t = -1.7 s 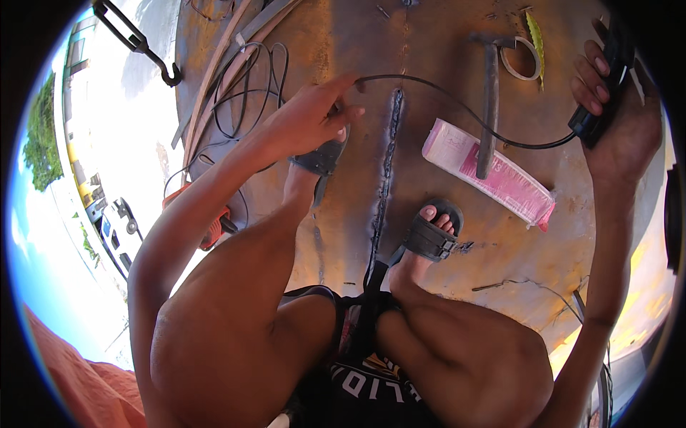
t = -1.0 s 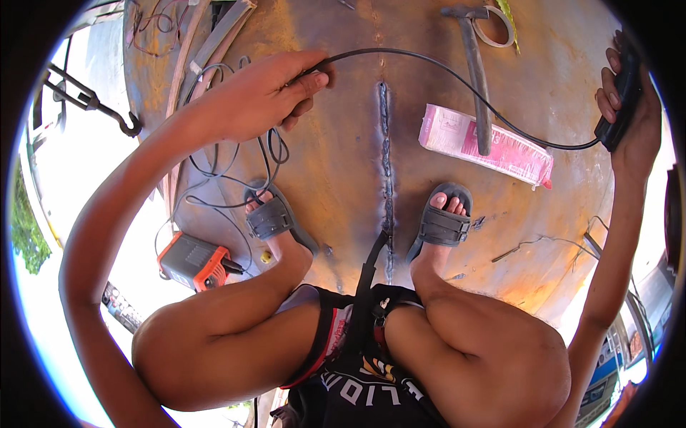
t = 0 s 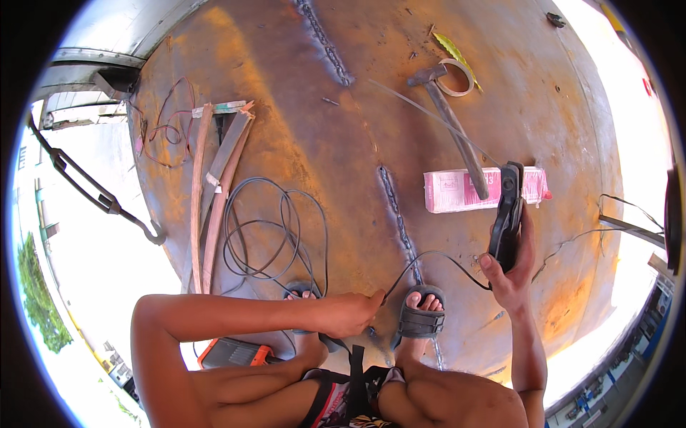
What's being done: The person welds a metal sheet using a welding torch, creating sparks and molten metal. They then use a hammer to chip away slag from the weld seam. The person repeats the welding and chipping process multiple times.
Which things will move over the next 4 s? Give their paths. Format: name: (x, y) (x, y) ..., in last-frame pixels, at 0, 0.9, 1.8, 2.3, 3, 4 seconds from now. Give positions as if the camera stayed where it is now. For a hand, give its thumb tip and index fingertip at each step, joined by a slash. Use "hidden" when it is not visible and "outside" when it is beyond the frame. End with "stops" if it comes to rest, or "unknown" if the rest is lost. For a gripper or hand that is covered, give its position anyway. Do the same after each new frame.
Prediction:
black welding electrode holder with rod: (507, 217) (473, 217) (448, 217) (446, 213) (443, 210) (444, 207)
black welding cable: (413, 261) (350, 287) stops
left hand: (371, 322)/(373, 302) (323, 240)/(318, 234) (410, 253)/(387, 199) (406, 246)/(399, 203) stops
right hand: (479, 256)/(515, 201) (434, 249)/(487, 193) (411, 251)/(463, 198) (411, 248)/(464, 193) stops

